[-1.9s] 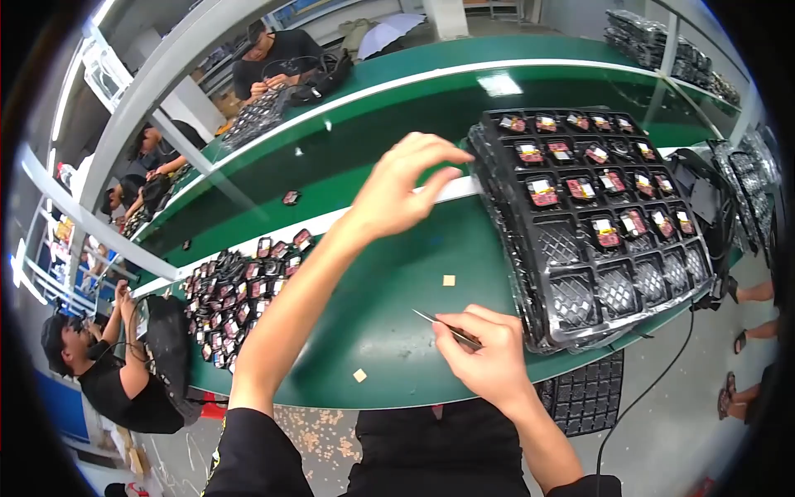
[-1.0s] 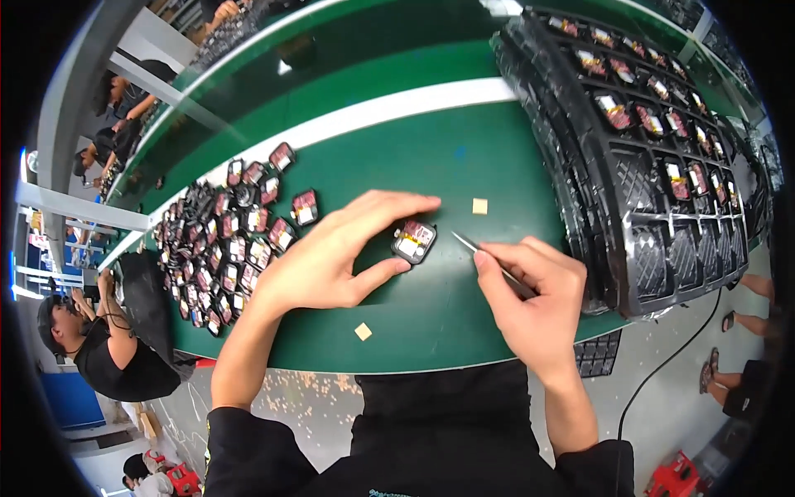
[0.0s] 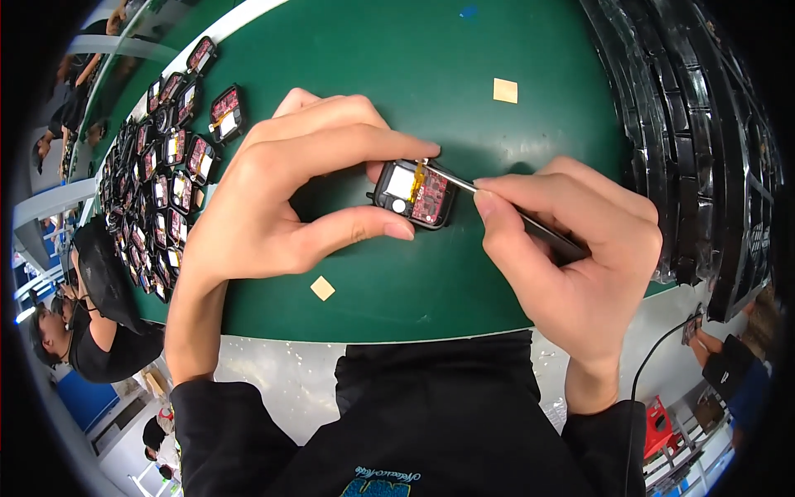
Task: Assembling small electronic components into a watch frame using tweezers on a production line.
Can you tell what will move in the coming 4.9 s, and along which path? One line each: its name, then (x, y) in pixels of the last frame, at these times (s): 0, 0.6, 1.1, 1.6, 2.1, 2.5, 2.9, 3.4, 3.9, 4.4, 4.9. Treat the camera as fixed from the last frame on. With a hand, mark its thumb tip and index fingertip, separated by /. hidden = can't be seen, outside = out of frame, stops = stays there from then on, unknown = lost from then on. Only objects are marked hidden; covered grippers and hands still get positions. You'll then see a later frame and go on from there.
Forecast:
metal tweezers: (503, 207) (499, 209) (502, 218) (499, 222) (499, 224) (494, 226) (512, 201) (498, 179) (505, 198) (523, 189) (522, 194)
black watch frame with red circuit board: (416, 193) (417, 190) (400, 205) (400, 210) (403, 207) (400, 207) (407, 202) (749, 140) stops
black watch frame with red circuit board: (201, 55) (201, 55) (201, 55) (201, 55) (201, 55) (201, 55) (201, 55) (201, 55) (201, 55) (307, 63) (388, 166)
left hand: (394, 255)/(413, 151) (392, 240)/(405, 146) (380, 266)/(401, 158) (382, 261)/(399, 169) (385, 255)/(399, 177) (379, 249)/(397, 176) (393, 234)/(404, 166) (679, 183)/(721, 77) outside (312, 103)/(337, 31) (379, 207)/(401, 129)
right hand: (492, 206)/(488, 188) (494, 205)/(488, 178) (494, 215)/(488, 196) (488, 218)/(480, 202) (489, 220)/(478, 207) (484, 218)/(472, 204) (498, 193)/(497, 187) (487, 178)/(486, 160) (490, 191)/(488, 172) (510, 180)/(510, 165) (506, 185)/(511, 168)

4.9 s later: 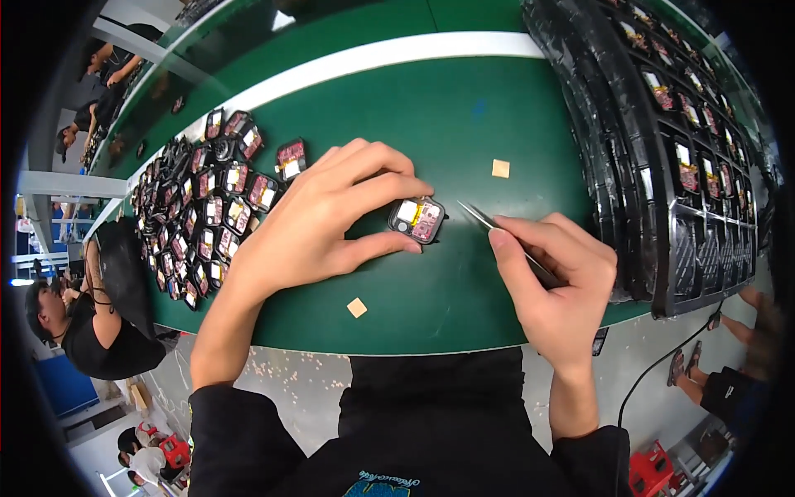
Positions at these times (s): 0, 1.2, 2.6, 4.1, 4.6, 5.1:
metal tweezers: (509, 242) (488, 254) (492, 263) (507, 250) (495, 237) (499, 240)
black watch frame with red circuit board: (417, 219) (429, 237) (420, 248) (422, 241) (525, 158) (743, 249)
left hand: (404, 250)/(426, 193) (415, 284)/(427, 211) (402, 294)/(416, 225) (405, 280)/(426, 213) (511, 208)/(535, 122) (741, 263)/(749, 231)
right hand: (498, 236)/(502, 223) (487, 252)/(480, 234) (485, 260)/(478, 246) (494, 245)/(492, 232) (484, 234)/(485, 221) (469, 235)/(469, 212)

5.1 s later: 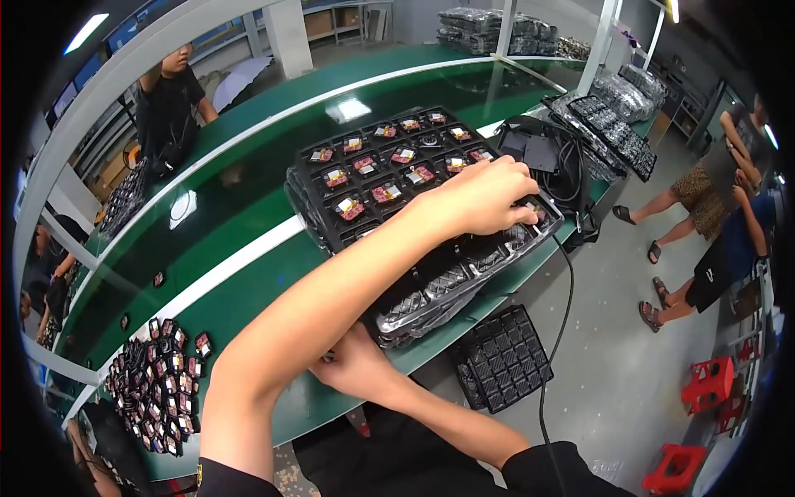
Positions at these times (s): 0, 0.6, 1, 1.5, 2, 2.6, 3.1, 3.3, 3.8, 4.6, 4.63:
black watch frame with red circuit board: (534, 215) (533, 199) (532, 189) (532, 189) (532, 189) hidden hidden hidden hidden hidden hidden
black watch frame with red circuit board: (159, 278) (159, 278) (159, 278) (175, 263) (270, 337) (274, 351) (294, 365) (295, 367) (292, 364) (290, 370) (290, 370)
left hand: (537, 226)/(536, 196) (523, 245)/(529, 215) (442, 226)/(449, 183) (181, 267)/(176, 251) (293, 356)/(290, 332) (276, 373)/(271, 334) (290, 394)/(281, 347) (290, 396)/(282, 348) (291, 390)/(279, 345) (282, 396)/(277, 352) (281, 396)/(278, 353)
right hand: (304, 350)/(301, 338) (309, 358)/(302, 333) (310, 348)/(308, 337) (307, 354)/(306, 346) (317, 343)/(316, 341) (324, 344)/(322, 334) (326, 360)/(314, 350) (323, 359)/(312, 349) (329, 358)/(312, 345) (324, 360)/(307, 350) (324, 362)/(308, 352)

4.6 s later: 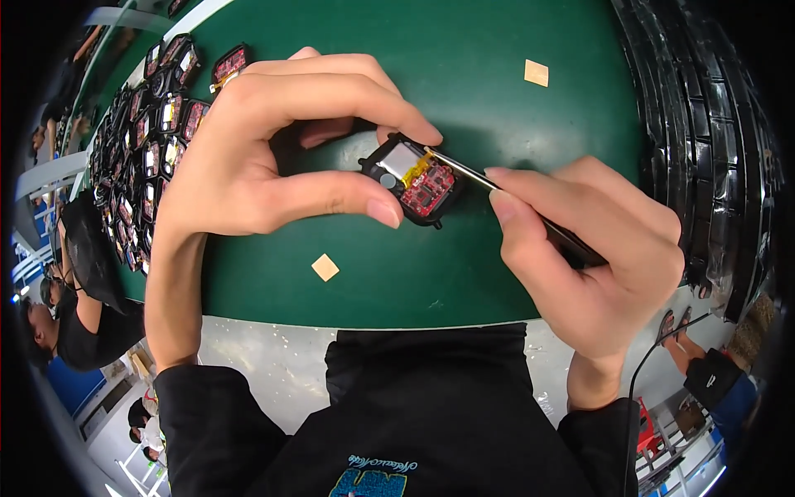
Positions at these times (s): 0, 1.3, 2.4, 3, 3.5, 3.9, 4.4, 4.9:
metal tweezers: (515, 204) (514, 211) (508, 214) (501, 211) (509, 207) (514, 210) (531, 202) (534, 185)
black watch frame with red circuit board: (414, 179) (408, 185) (405, 182) (404, 182) (408, 187) (406, 187) (406, 184) (393, 124)
left hand: (384, 249)/(404, 133) (380, 250)/(407, 148) (379, 247)/(401, 147) (380, 246)/(398, 145) (384, 250)/(403, 147) (374, 245)/(398, 147) (371, 233)/(409, 144) (388, 170)/(401, 78)
right hand: (514, 206)/(503, 174) (507, 209)/(495, 185) (505, 210)/(498, 184) (503, 203)/(490, 181) (511, 209)/(496, 186) (509, 209)/(494, 186) (523, 201)/(515, 177) (519, 180)/(524, 163)

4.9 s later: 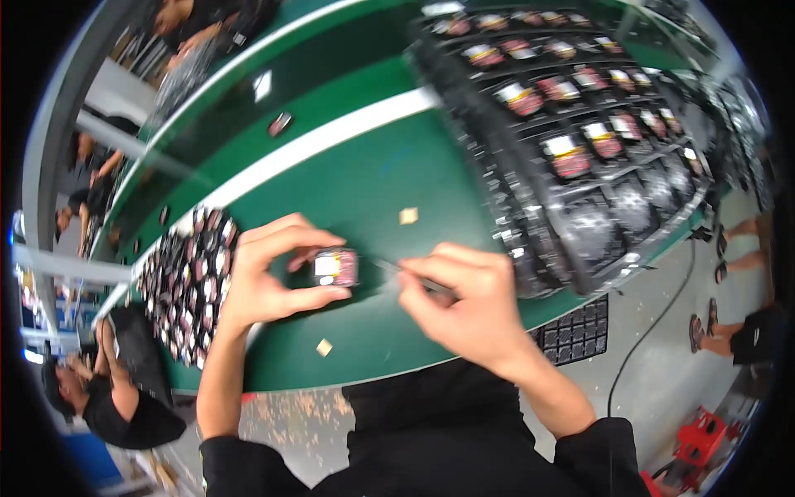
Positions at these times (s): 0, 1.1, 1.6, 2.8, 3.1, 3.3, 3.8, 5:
metal tweezers: (416, 278) (401, 277) (422, 268) (416, 291) (412, 288) (413, 289) (402, 286) (411, 296)
black watch frame with red circuit board: (334, 268) (682, 172) stops
black watch frame with red circuit board: (281, 123) (294, 113) (337, 171) (361, 291) (360, 292) (357, 288) (357, 288) (352, 296)
left hand: (342, 291)/(336, 244) (294, 102)/(294, 79) (333, 191)/(338, 155) (358, 324)/(362, 268) (355, 329)/(361, 267) (355, 331)/(356, 263) (351, 327)/(351, 264) (350, 332)/(351, 279)
right hand: (406, 279)/(406, 269) (393, 278)/(391, 266) (416, 265)/(415, 255) (413, 290)/(409, 281) (411, 290)/(399, 279) (413, 291)/(401, 278) (408, 289)/(388, 273) (409, 296)/(395, 285)

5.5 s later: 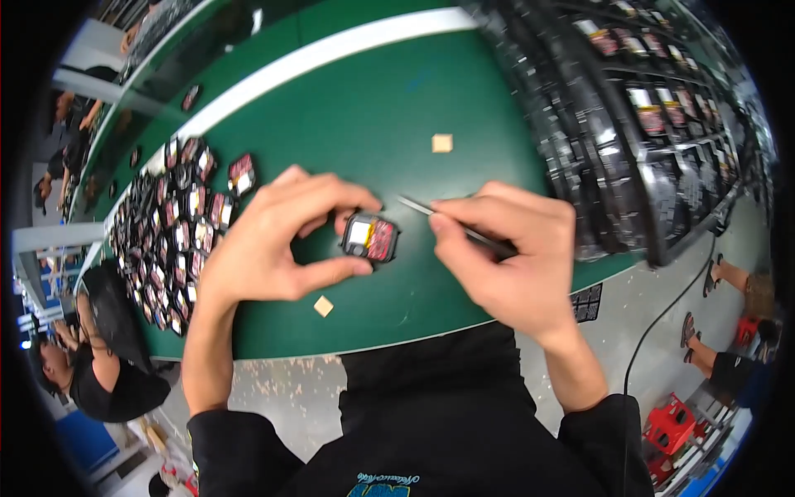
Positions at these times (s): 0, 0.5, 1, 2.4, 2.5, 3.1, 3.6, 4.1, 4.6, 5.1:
metal tweezers: (457, 226) (442, 214) hidden (446, 201) (445, 200) (455, 218) (448, 233) (444, 228) (445, 233) (447, 237)
black watch frame with red circuit board: (370, 236) (397, 170) (707, 172) (707, 172) (707, 172) (707, 172) hidden hidden hidden hidden
black watch frame with red circuit board: (191, 97) (191, 97) (191, 97) (338, 190) (341, 194) (374, 234) (380, 227) (379, 224) (374, 234) (372, 236)
left hand: (356, 274)/(371, 207) (390, 211)/(394, 132) (681, 178)/(690, 147) (346, 236)/(339, 172) (344, 241)/(338, 175) (372, 261)/(376, 205) (372, 265)/(379, 200) (369, 265)/(371, 197) (359, 278)/(366, 202) (359, 281)/(368, 206)
right hand: (446, 221)/(444, 209) (431, 205)/(426, 187) (413, 223)/(413, 212) (434, 201)/(434, 183) (435, 200)/(435, 182) (445, 212)/(443, 194) (440, 231)/(433, 221) (446, 228)/(432, 209) (445, 234)/(431, 218) (442, 238)/(429, 226)

